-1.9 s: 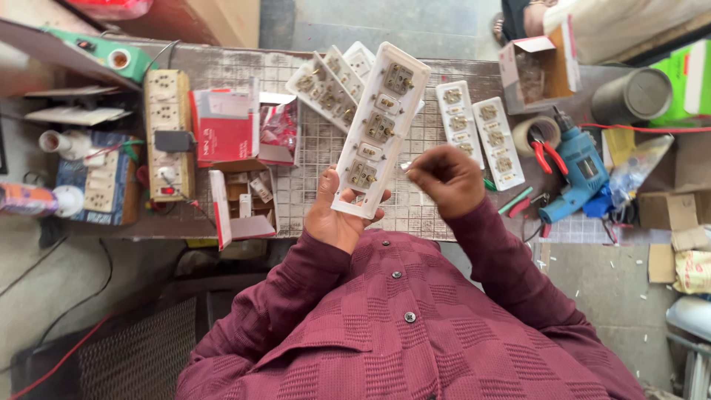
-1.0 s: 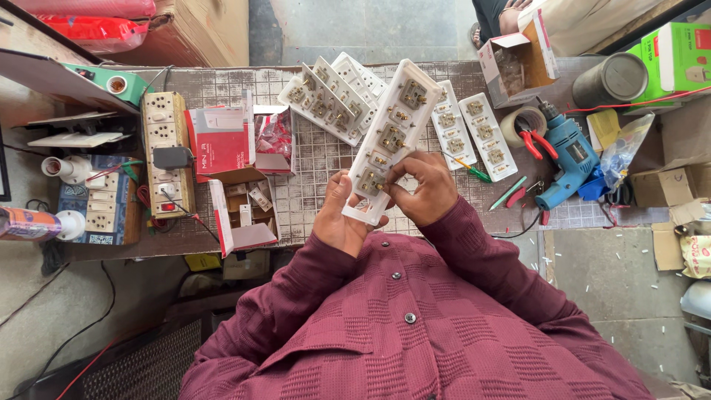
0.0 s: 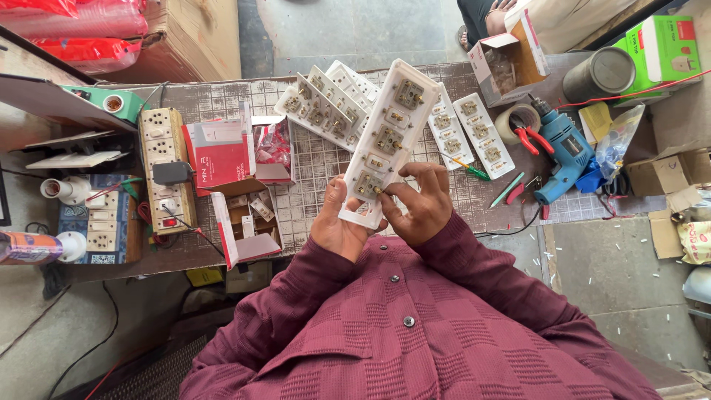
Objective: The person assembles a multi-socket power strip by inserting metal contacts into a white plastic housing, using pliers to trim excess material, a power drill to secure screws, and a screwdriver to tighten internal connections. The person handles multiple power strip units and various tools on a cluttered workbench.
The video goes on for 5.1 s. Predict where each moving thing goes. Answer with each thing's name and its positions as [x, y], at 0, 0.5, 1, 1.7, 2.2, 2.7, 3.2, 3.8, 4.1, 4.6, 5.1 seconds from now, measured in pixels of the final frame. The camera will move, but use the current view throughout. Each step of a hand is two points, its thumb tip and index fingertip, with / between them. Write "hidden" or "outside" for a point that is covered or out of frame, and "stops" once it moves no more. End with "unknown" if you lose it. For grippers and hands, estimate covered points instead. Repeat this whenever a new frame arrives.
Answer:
right hand: [386, 197]/[388, 188] [386, 206]/[391, 188] [386, 196]/[389, 189] [386, 201]/[395, 187] [390, 211]/[393, 197] [389, 214]/[394, 201] [390, 215]/[394, 200] [392, 214]/[395, 196] [392, 210]/[391, 192] [389, 199]/[394, 191] [387, 196]/[395, 189]

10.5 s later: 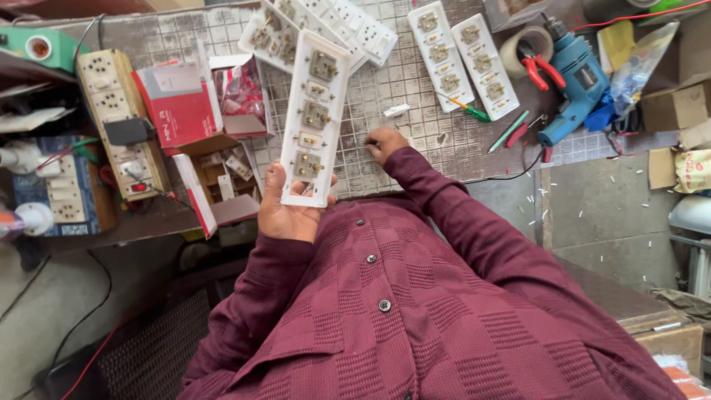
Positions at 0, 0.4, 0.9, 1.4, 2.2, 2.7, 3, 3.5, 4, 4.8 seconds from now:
white power strip faceplate with sockets: [314, 117] [322, 120] [364, 118] [372, 115] [374, 130] [374, 129] [377, 132] [362, 116] [362, 101] [371, 105]
left hand: [268, 166]/[300, 150] [279, 171]/[290, 161] [322, 154]/[329, 152] [335, 147]/[343, 148] [337, 153]/[345, 154] [338, 155]/[345, 154] [339, 157]/[346, 156] [313, 154]/[333, 149] [317, 152]/[325, 144] [315, 155]/[327, 145]
right hand: [361, 144]/[362, 138] [349, 142]/[353, 136] [362, 159]/[368, 148] [362, 154]/[357, 151] [385, 140]/[357, 149] [389, 148]/[357, 161] [388, 137]/[360, 148] [395, 139]/[386, 134] [360, 162]/[363, 154] [366, 167]/[367, 158]

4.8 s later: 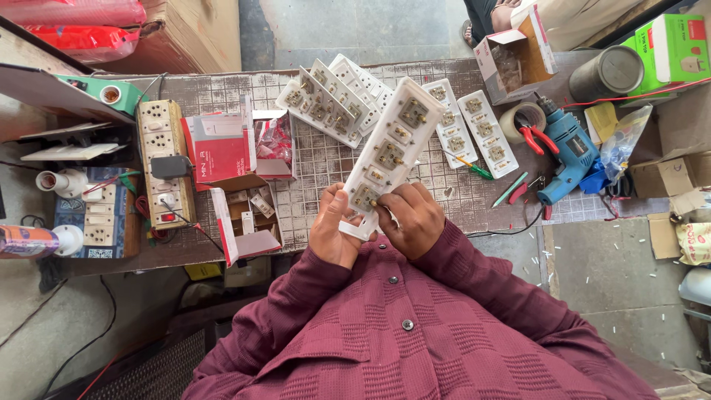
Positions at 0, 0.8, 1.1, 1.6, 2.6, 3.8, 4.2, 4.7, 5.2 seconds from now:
white power strip faceplate with sockets: [389, 156] [381, 156] [384, 158] [385, 156] [383, 158] [387, 161] [386, 152] [387, 155] [335, 155]
left hand: [336, 195]/[346, 188] [338, 203]/[354, 181] [340, 204]/[359, 186] [341, 207]/[358, 187] [340, 204]/[352, 184] [340, 197]/[369, 180] [339, 197]/[362, 176] [336, 201]/[366, 177] [295, 198]/[323, 170]
right hand: [381, 209]/[383, 200] [380, 209]/[384, 201] [379, 213]/[381, 203] [382, 212]/[384, 203] [377, 213]/[380, 208] [377, 212]/[382, 203] [378, 204]/[381, 197] [374, 210]/[378, 202] [435, 192]/[440, 187]

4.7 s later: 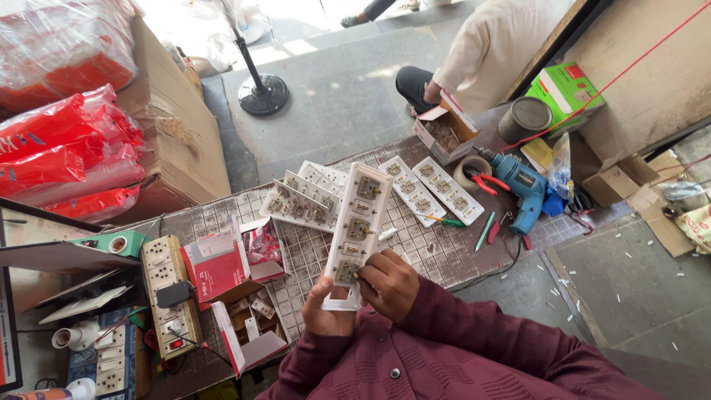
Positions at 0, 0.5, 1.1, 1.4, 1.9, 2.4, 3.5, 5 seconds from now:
white power strip faceplate with sockets: [358, 232] [315, 245] [347, 200] [351, 175] [365, 168] [372, 164] [359, 168] [368, 230]
red-handled pliers: [484, 181] [484, 181] [499, 172] [455, 260] [432, 244] [431, 237] [433, 235] [400, 260]
left hand: [323, 284]/[347, 256] [286, 292]/[307, 261] [312, 266]/[337, 229] [317, 250]/[342, 203] [338, 249]/[336, 199] [347, 244]/[345, 205] [339, 237]/[354, 195] [354, 257]/[343, 247]
right hand: [359, 284]/[360, 275] [418, 252]/[421, 247] [486, 188]/[496, 185] [487, 287]/[446, 283] [464, 281]/[435, 292] [453, 275]/[433, 278] [457, 259]/[434, 272] [420, 273]/[409, 281]

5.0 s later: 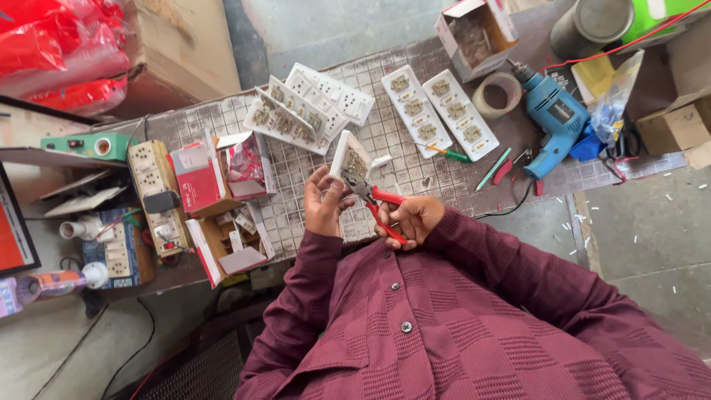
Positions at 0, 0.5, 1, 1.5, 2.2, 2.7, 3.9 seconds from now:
white power strip faceplate with sockets: [351, 161] [337, 165] [360, 166] [374, 178] [367, 187] [368, 209] [356, 207]
red-handled pliers: [374, 203] [376, 217] [370, 218] [372, 222] [358, 213] [356, 239] [337, 238]
left hand: [337, 185]/[331, 171] [375, 192]/[386, 195] [376, 193]/[378, 203] [378, 211]/[392, 211] [377, 214]/[376, 207] [371, 247]/[367, 243] [349, 248]/[347, 245]
right hand: [400, 214]/[387, 220] [411, 228]/[393, 231] [402, 168]/[393, 134] [379, 174]/[373, 173] [413, 193]/[387, 195] [397, 253]/[387, 243] [542, 126]/[544, 131]

